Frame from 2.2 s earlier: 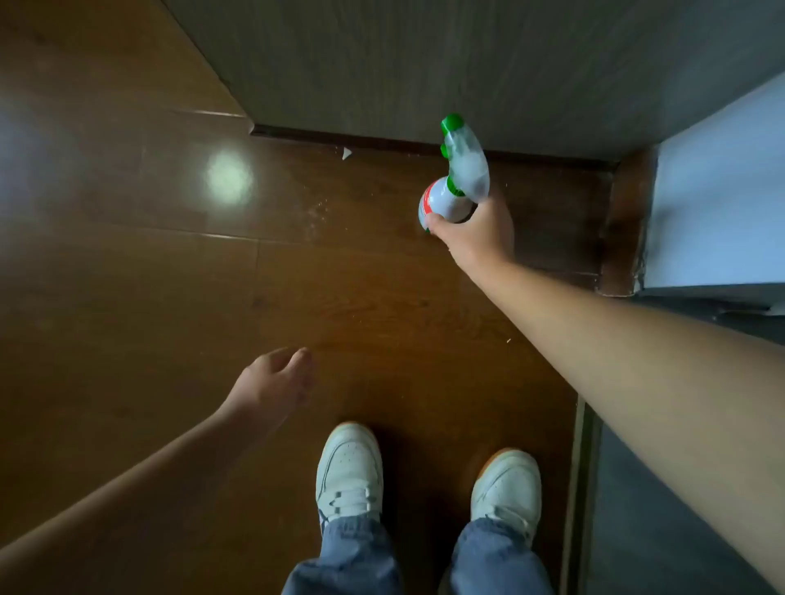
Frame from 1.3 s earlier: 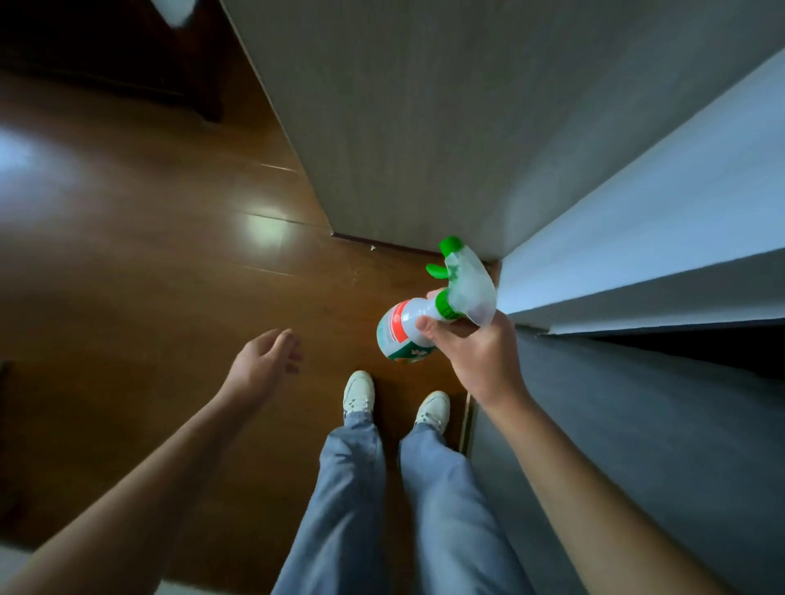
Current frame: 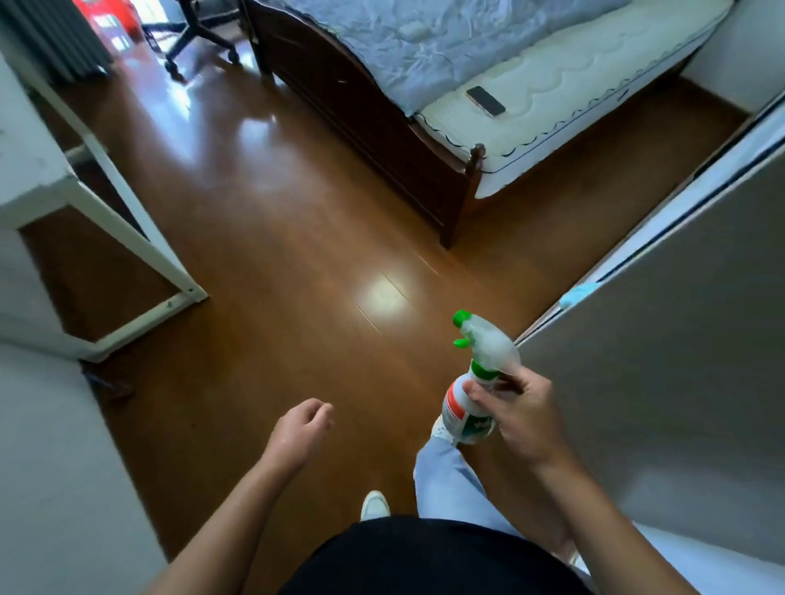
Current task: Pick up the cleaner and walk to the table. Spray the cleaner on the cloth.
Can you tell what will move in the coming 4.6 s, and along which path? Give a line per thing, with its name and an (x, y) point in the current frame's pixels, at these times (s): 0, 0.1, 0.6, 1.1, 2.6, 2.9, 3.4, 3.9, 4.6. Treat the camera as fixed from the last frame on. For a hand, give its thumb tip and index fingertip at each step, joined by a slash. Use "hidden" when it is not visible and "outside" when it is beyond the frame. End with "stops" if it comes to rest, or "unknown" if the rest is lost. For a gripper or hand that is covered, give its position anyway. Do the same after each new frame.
white spray bottle with green trigger: (473, 390) (448, 352) (303, 230) (244, 119) outside outside outside outside outside
left hand: (330, 405)/(338, 416) (308, 396)/(318, 408) (235, 449)/(254, 454) (187, 237)/(200, 243) (33, 107)/(51, 114) (109, 151)/(126, 159) (86, 179)/(94, 171) outside/(4, 204) (10, 217)/(20, 214)
right hand: (464, 390)/(474, 372) (439, 352)/(446, 337) (295, 231)/(297, 223) (236, 119)/(241, 114) outside outside outside outside outside

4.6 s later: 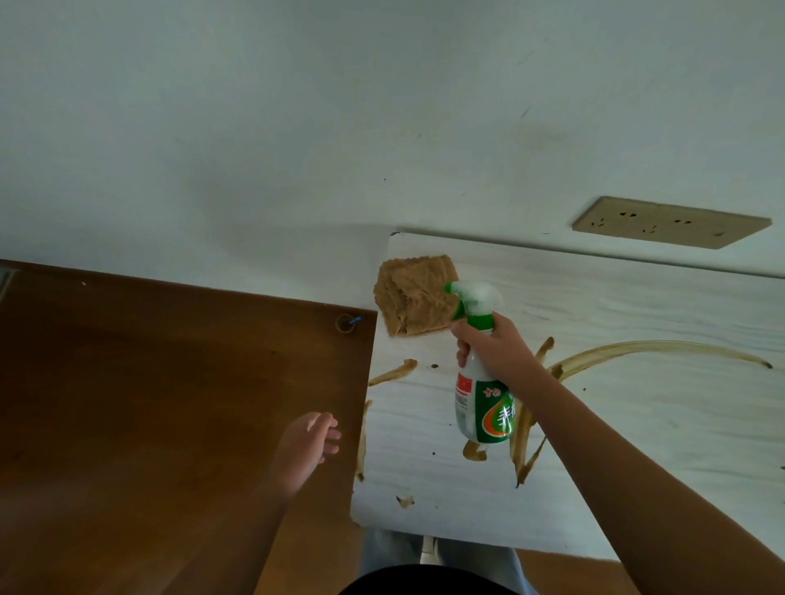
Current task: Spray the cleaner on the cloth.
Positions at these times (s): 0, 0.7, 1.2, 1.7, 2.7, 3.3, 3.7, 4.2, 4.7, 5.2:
white spray bottle with green trigger: (483, 372) (481, 365) (464, 349) (488, 352) (521, 399) (500, 394) (503, 388) (495, 378) (479, 382) (517, 336)
left hand: (328, 417)/(337, 427) (325, 418)/(332, 426) (322, 423)/(330, 430) (326, 424)/(332, 431) (341, 432)/(345, 442) (332, 439)/(339, 449) (333, 438)/(339, 446) (332, 426)/(341, 436) (329, 427)/(336, 438) (335, 412)/(340, 422)
right hand: (452, 331)/(458, 337) (444, 320)/(455, 330) (423, 306)/(436, 316) (449, 306)/(461, 318) (480, 347)/(489, 357) (459, 343)/(470, 355) (462, 339)/(473, 352) (453, 340)/(463, 346) (434, 341)/(447, 352) (487, 297)/(493, 300)

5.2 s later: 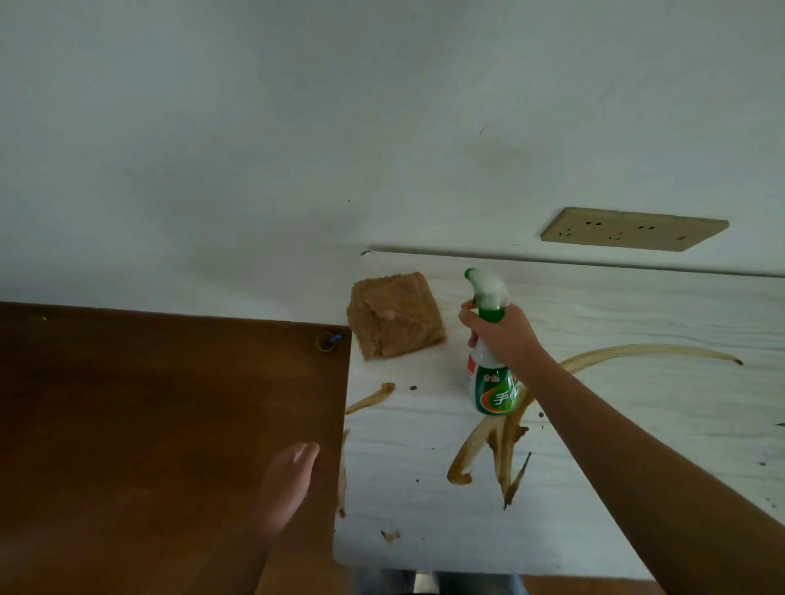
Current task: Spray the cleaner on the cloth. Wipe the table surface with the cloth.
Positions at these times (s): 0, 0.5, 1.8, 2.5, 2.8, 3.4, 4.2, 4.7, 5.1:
white spray bottle with green trigger: (493, 355) (457, 258) (502, 256) stops
brown cloth: (395, 315) (395, 315) (395, 315) (395, 315) (395, 315) (396, 316) (407, 304) (387, 304) (383, 312)
left hand: (313, 444)/(319, 454) (305, 427)/(313, 436) (330, 439)/(335, 453) (336, 451)/(339, 453) (338, 439)/(339, 437) (335, 417)/(334, 419) (335, 409)/(336, 412) (332, 414)/(335, 416) (327, 429)/(333, 440)
right hand: (461, 315)/(467, 317) (423, 234)/(429, 232) (502, 282)/(523, 254) (461, 359)/(463, 339) (431, 321)/(448, 304) (432, 317)/(427, 299) (415, 329)/(410, 308) (375, 327)/(370, 293) (371, 333)/(364, 307)

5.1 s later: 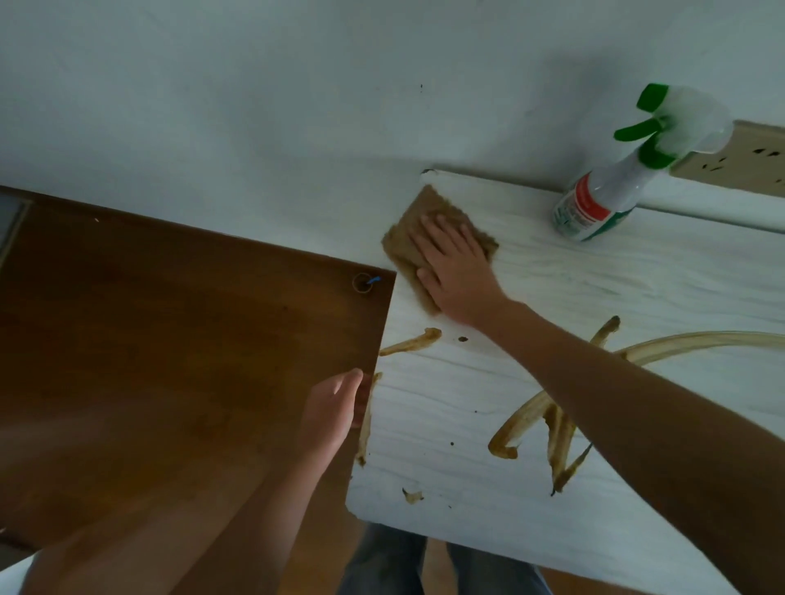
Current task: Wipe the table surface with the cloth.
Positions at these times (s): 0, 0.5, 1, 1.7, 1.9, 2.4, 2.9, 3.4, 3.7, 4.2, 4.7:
brown cloth: (438, 247) (467, 255) (468, 285) (431, 391) (409, 361) (418, 421) (432, 466) (414, 453) (441, 355) (437, 385) (481, 279)
left hand: (356, 368)/(361, 381) (351, 400)/(353, 405) (346, 457)/(351, 452) (351, 489)/(353, 475) (349, 497)/(349, 481) (370, 538)/(352, 501) (371, 548)/(356, 503) (368, 542)/(358, 505) (394, 502)/(376, 459) (429, 476)/(405, 433) (453, 432)/(430, 390)
right hand: (422, 266)/(417, 236) (459, 283)/(449, 248) (465, 314)/(451, 275) (429, 432)/(403, 393) (394, 401)/(383, 356) (414, 463)/(389, 421) (427, 517)/(401, 473) (406, 504)/(386, 456) (438, 394)/(421, 353) (439, 426)/(413, 384) (472, 312)/(460, 273)

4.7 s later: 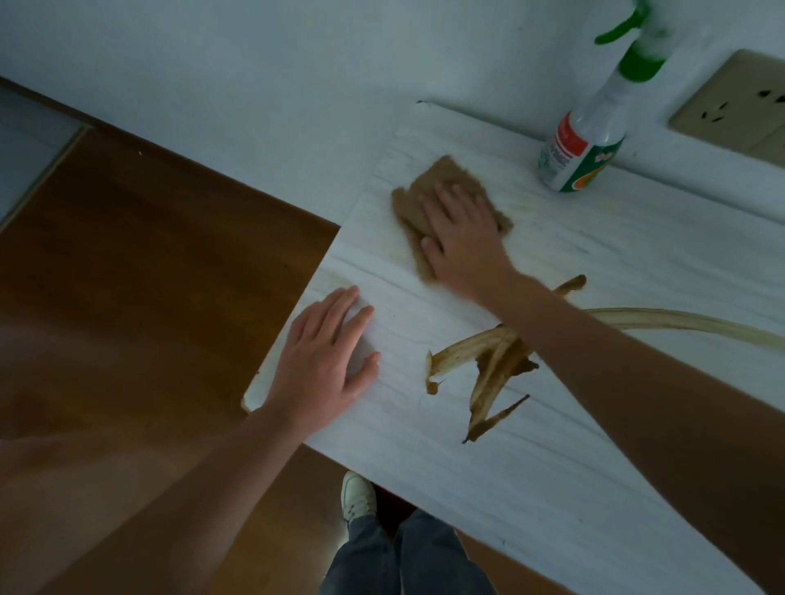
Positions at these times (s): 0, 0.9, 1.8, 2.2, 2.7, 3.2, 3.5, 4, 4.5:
white spray bottle with green trigger: (594, 128) (577, 105) (449, 73) stops
brown cloth: (449, 215) (442, 271) (437, 265) (404, 166) (474, 236) (524, 189) (512, 183) (535, 260) (548, 180)
right hand: (426, 237)/(427, 203) (550, 151)/(592, 136) (423, 290)/(416, 255) (390, 182)/(389, 155) (467, 258)/(447, 224) (501, 200)/(505, 165) (500, 194)/(496, 161) (515, 285)/(510, 246) (533, 188)/(535, 164)

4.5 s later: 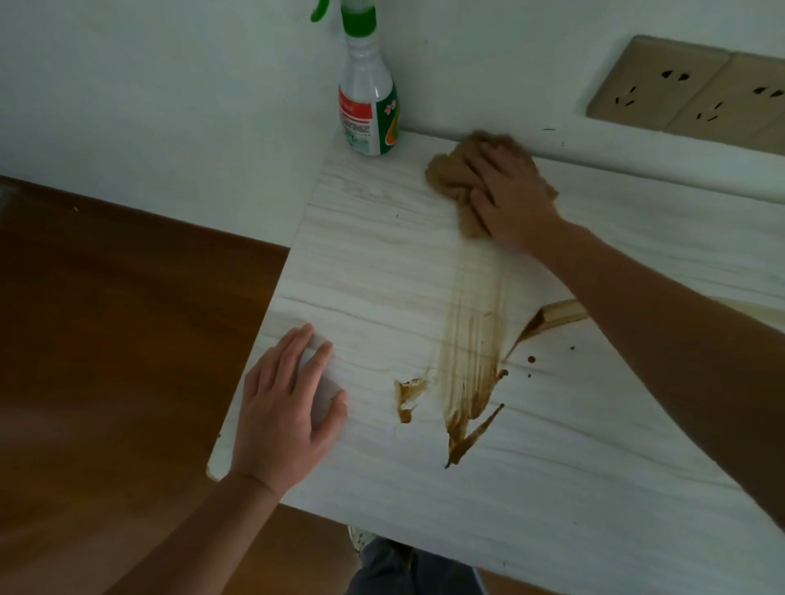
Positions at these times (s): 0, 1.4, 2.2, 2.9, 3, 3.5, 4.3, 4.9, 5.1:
brown cloth: (487, 182) (462, 226) (447, 294) (468, 285) (444, 307) (436, 331) (362, 341) (313, 373) (324, 456)
left hand: (339, 393)/(325, 347) (340, 394)/(325, 348) (339, 392)/(325, 346) (309, 420)/(307, 365) (308, 419)/(306, 365) (307, 418)/(305, 364) (304, 413)/(300, 364) (247, 493)/(247, 458) (245, 496)/(247, 461)
right hand: (473, 193)/(472, 167) (442, 254)/(436, 220) (423, 325)/(423, 276) (442, 304)/(456, 264) (407, 329)/(421, 283) (411, 355)/(419, 308) (334, 370)/(340, 324) (281, 405)/(288, 358) (298, 505)/(292, 451)

